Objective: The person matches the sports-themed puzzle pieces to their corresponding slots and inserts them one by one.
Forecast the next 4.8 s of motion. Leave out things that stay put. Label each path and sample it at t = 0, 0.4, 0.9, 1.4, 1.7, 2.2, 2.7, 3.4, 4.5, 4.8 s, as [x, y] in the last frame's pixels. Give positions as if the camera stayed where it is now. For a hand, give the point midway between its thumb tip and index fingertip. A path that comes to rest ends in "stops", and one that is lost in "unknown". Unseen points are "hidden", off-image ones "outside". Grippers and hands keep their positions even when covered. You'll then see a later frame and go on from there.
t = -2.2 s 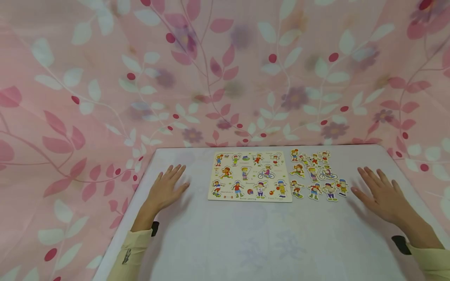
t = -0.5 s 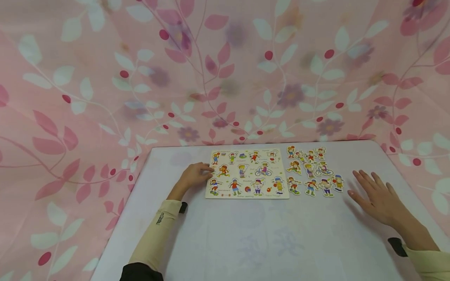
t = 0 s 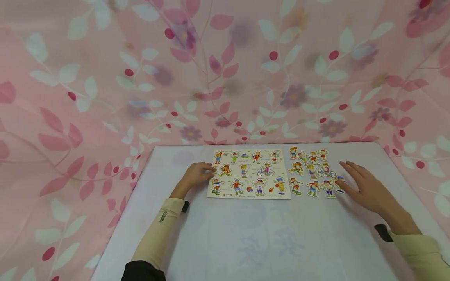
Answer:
puzzle piece of child in orange top and blue trousers: [294, 153] [294, 153] [294, 153] [294, 153] [294, 153] [293, 153] [277, 154] [244, 157] [218, 158] [218, 158]
right hand: [339, 174] [321, 163] [306, 156] [296, 155] [292, 155] [292, 154] [276, 155] [243, 161] [219, 160] [217, 159]

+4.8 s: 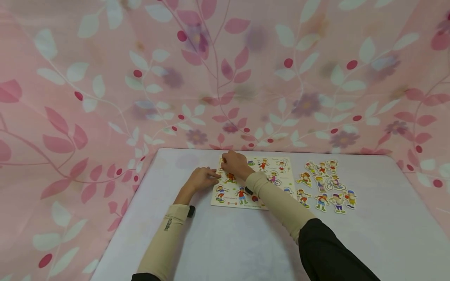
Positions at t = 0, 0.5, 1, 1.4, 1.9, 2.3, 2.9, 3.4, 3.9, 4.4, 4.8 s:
puzzle piece of child in green top: [311, 167] [311, 167] [311, 167] [311, 167] [311, 167] [311, 167] [311, 167] [311, 167] [308, 165] [293, 164] [274, 163]
right hand: [223, 165] [223, 164] [235, 166] [249, 166] [271, 164] [288, 164] [307, 166] [311, 169] [308, 167] [292, 166] [272, 165]

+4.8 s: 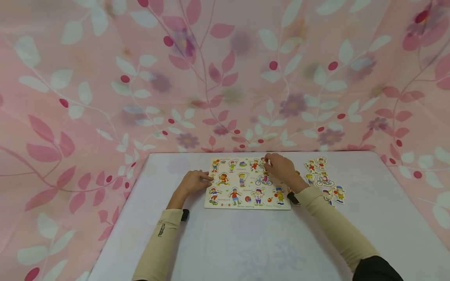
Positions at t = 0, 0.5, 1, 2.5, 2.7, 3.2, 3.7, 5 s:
puzzle piece of child in green top: [264, 163] [250, 163] [238, 163] [232, 166] stops
right hand: [263, 165] [248, 164] [238, 165] [241, 166] [250, 166] [274, 165] [292, 164] [309, 166]

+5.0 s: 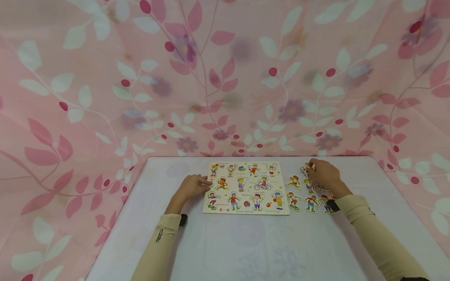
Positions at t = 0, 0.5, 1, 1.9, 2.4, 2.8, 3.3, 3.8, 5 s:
puzzle piece of football player in red: [307, 169] [298, 165] [276, 166] [254, 169] stops
right hand: [308, 170] [297, 166] [276, 167] [254, 168] [253, 170] [254, 166] [271, 165] [288, 167] [321, 170]

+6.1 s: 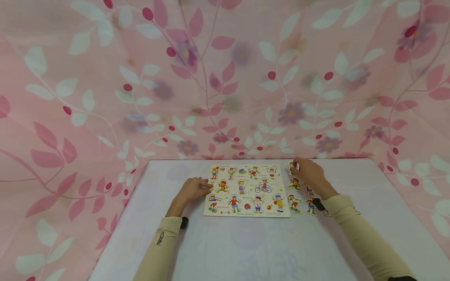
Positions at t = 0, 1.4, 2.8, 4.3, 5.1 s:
puzzle piece of child in white top and red shorts: [292, 168] [273, 171] stops
puzzle piece of runner in orange: [295, 183] [295, 183] [295, 183] [276, 183] [237, 184]
right hand: [292, 171] [272, 173] [289, 180] [276, 186] [237, 187]

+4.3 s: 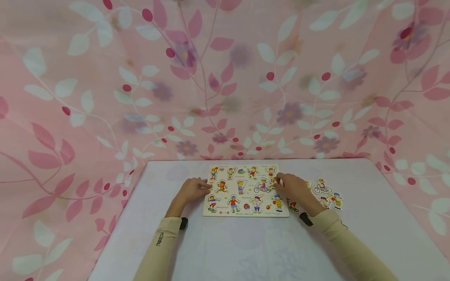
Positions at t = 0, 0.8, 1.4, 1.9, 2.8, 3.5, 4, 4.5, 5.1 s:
puzzle piece of runner in orange: [275, 183] [237, 184] [222, 186] stops
right hand: [275, 186] [236, 187] [223, 188] [221, 188] [240, 186] [239, 186] [256, 187] [283, 186] [305, 187]

